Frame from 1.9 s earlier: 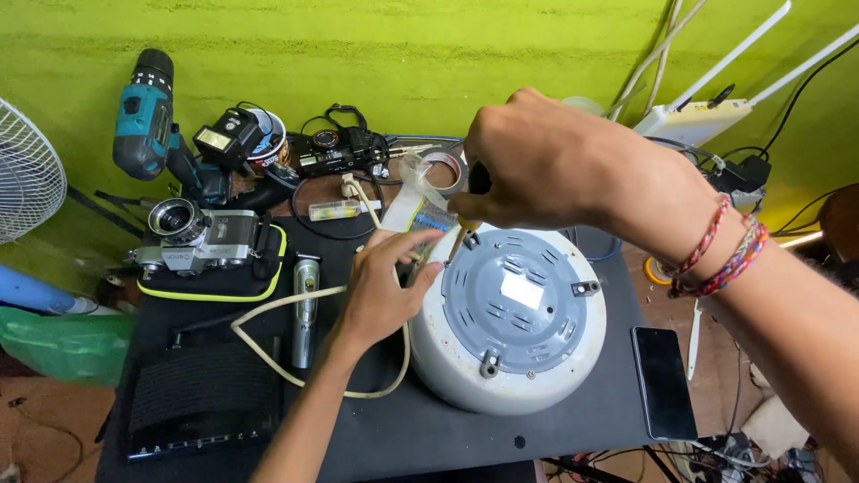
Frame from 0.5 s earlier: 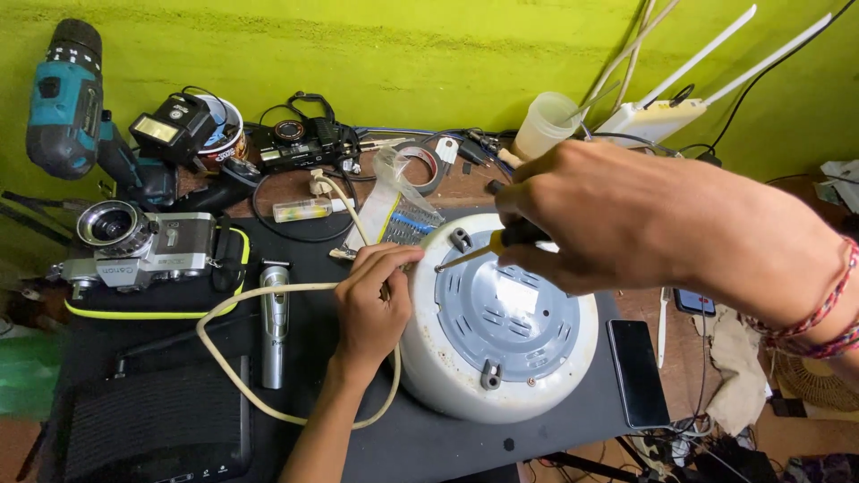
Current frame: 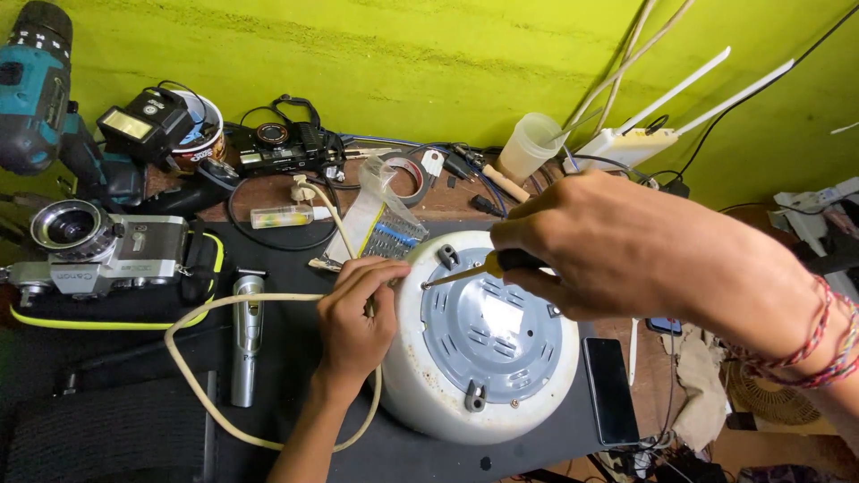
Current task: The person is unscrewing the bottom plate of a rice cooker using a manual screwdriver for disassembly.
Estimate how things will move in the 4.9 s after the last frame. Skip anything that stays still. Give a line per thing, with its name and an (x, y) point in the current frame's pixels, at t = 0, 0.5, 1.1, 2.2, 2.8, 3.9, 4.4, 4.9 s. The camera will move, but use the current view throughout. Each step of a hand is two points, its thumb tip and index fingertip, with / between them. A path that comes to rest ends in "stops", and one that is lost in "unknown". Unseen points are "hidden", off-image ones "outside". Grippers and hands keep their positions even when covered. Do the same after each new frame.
yellow and black screwdriver: (495, 264) (492, 266) (487, 273) (480, 270) (495, 254) (447, 279) (515, 245) (492, 238)
left hand: (380, 280)/(408, 268) (379, 280)/(406, 269) (383, 279)/(407, 270) (379, 282)/(408, 270) (379, 281)/(409, 270) (405, 282)/(419, 262) (488, 262)/(498, 264) (507, 255)/(495, 245)
right hand: (506, 273)/(514, 270) (493, 285)/(489, 274) (501, 277)/(553, 288) (485, 268)/(538, 277) (499, 261)/(543, 273) (480, 251)/(537, 268) (482, 197)/(494, 265) (486, 169)/(525, 227)

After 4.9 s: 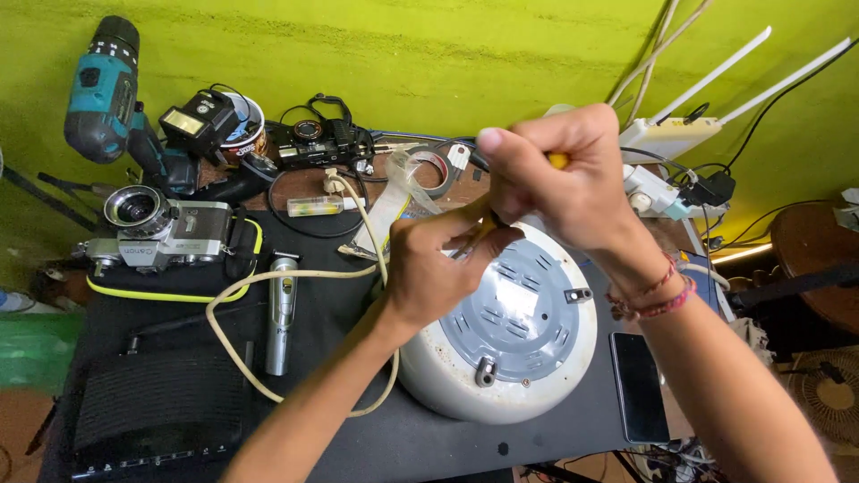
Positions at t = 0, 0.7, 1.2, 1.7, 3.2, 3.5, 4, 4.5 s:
yellow and black screwdriver: (494, 215) (504, 195) (503, 213) (507, 221) (513, 228) (512, 201) (512, 220) (520, 217)
left hand: (513, 234)/(502, 226) (492, 228)/(493, 234) (513, 241)/(505, 198) (497, 244)/(513, 214) (497, 239)/(497, 248) (511, 229)/(502, 210) (516, 238)/(522, 209) (504, 242)/(524, 214)
right hand: (480, 145)/(520, 201) (466, 199)/(524, 201) (515, 225)/(537, 227) (482, 257)/(547, 245) (498, 243)/(508, 232) (485, 212)/(552, 187) (573, 237)/(538, 209) (505, 234)/(552, 229)

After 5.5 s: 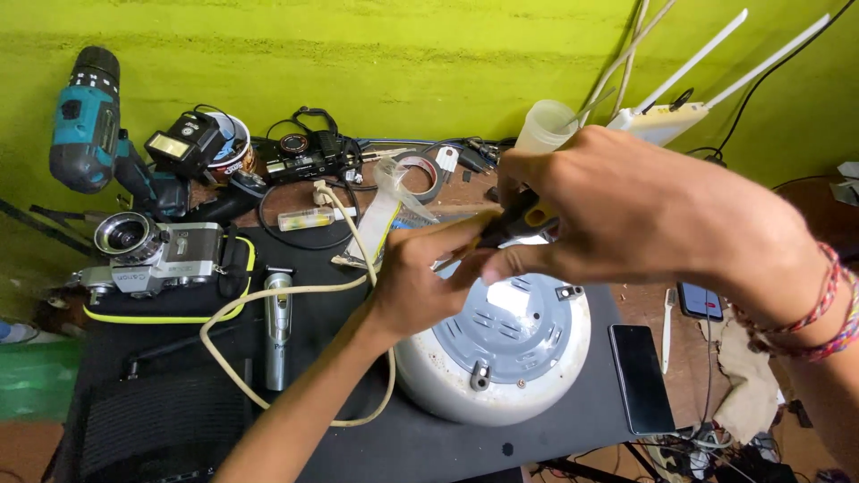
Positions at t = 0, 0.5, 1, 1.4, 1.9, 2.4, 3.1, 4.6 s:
yellow and black screwdriver: (494, 232) (496, 228) (497, 224) (502, 201) (496, 207) (473, 212) (364, 238) (451, 295)
small metal screw: hidden hidden hidden hidden hidden hidden (423, 287) (529, 246)
left hand: (483, 250)/(502, 216) (511, 244)/(507, 247) (490, 240)/(498, 249) (494, 227)/(501, 211) (483, 238)/(488, 223) (471, 242)/(468, 213) (402, 245)/(371, 231) (469, 282)/(444, 305)
right hand: (494, 271)/(534, 236) (510, 243)/(516, 228) (496, 259)/(508, 215) (483, 217)/(515, 182) (471, 236)/(488, 181) (474, 237)/(460, 181) (440, 286)/(437, 266) (534, 252)/(535, 246)

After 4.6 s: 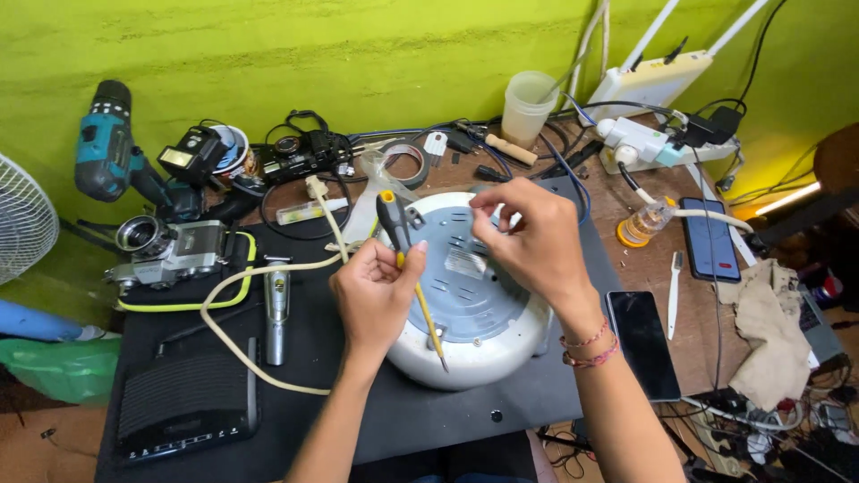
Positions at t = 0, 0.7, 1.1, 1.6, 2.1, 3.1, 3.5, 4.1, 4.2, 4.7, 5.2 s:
yellow and black screwdriver: (404, 262) (392, 261) (391, 259) (385, 245) (489, 265) (506, 286) (497, 289) (494, 323) (500, 318) (504, 327) (516, 318)
small metal screw: (472, 208) (625, 270) hidden hidden hidden hidden hidden hidden hidden hidden hidden
left hand: (419, 248)/(400, 272) (401, 241)/(389, 275) (402, 245)/(389, 272) (395, 233)/(393, 251) (499, 275)/(488, 261) (485, 298)/(504, 293) (489, 297)/(495, 306) (515, 324)/(505, 311) (519, 320)/(516, 310) (506, 318)/(523, 326) (514, 311)/(527, 308)
right hand: (479, 214)/(477, 207) (633, 279)/(623, 266) (637, 262)/(628, 247) (477, 220)/(470, 207) (475, 187)/(454, 168) (479, 231)/(490, 243) (471, 226)/(486, 253) (502, 266)/(563, 300) (519, 247)/(573, 298) (543, 227)/(512, 294) (519, 219)/(558, 284)

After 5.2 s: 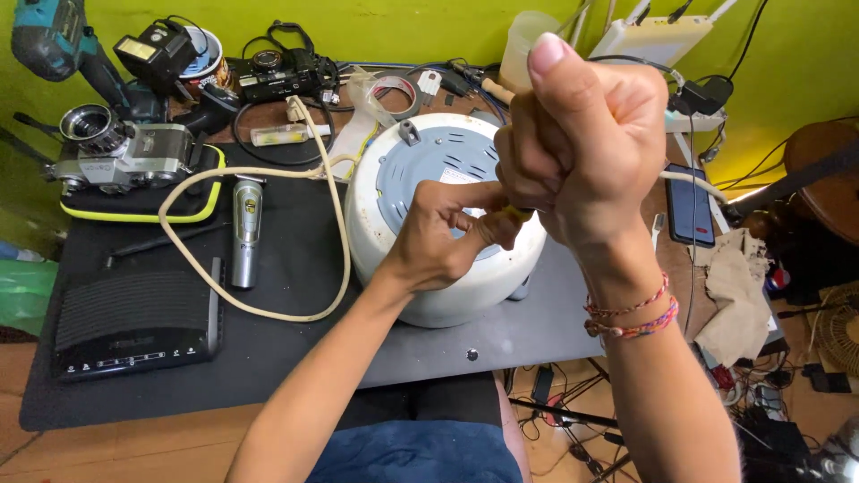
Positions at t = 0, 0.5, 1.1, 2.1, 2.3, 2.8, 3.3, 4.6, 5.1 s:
yellow and black screwdriver: (521, 212) (486, 198) (498, 204) (497, 201) (489, 215) (505, 207) (499, 211) (510, 203) (504, 211)
left hand: (514, 217)/(525, 221) (485, 212)/(498, 211) (441, 212)/(466, 170) (482, 253)/(476, 243) (482, 258)/(474, 247) stops
right hand: (556, 48)/(580, 157) (426, 112)/(476, 133) (469, 240)/(512, 195) (487, 184)/(556, 160) (495, 210)/(530, 189) (512, 228)/(502, 159) (545, 198)/(532, 199) (476, 243)/(545, 198) (545, 206)/(530, 196)

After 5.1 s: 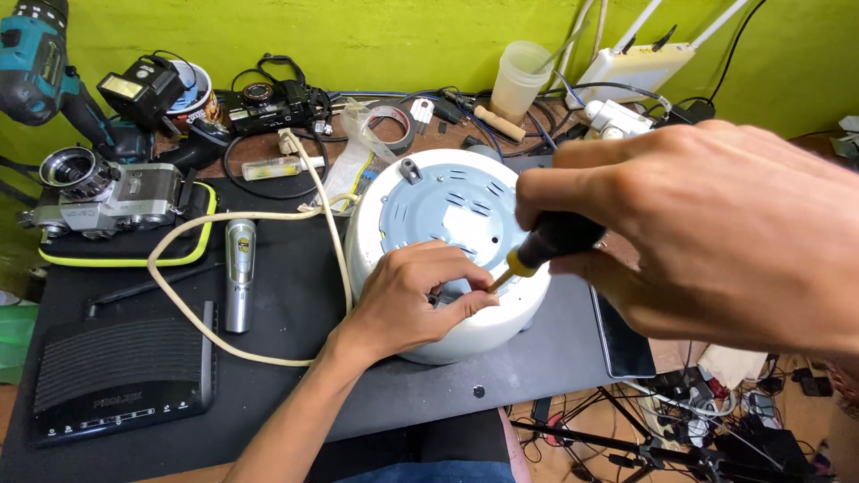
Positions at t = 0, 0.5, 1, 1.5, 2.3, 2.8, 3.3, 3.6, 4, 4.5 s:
yellow and black screwdriver: (525, 258) (528, 261) (522, 263) (529, 271) (553, 250) (532, 253) (517, 259) (530, 241) (517, 262) (532, 253)
right hand: (568, 252)/(551, 242) (515, 241)/(570, 206) (514, 279)/(531, 268) (511, 252)/(564, 238) (507, 283)/(568, 220) (525, 254)/(560, 263) (509, 237)/(547, 205) (514, 262)/(524, 224) (502, 252)/(546, 224) (506, 249)/(546, 179)

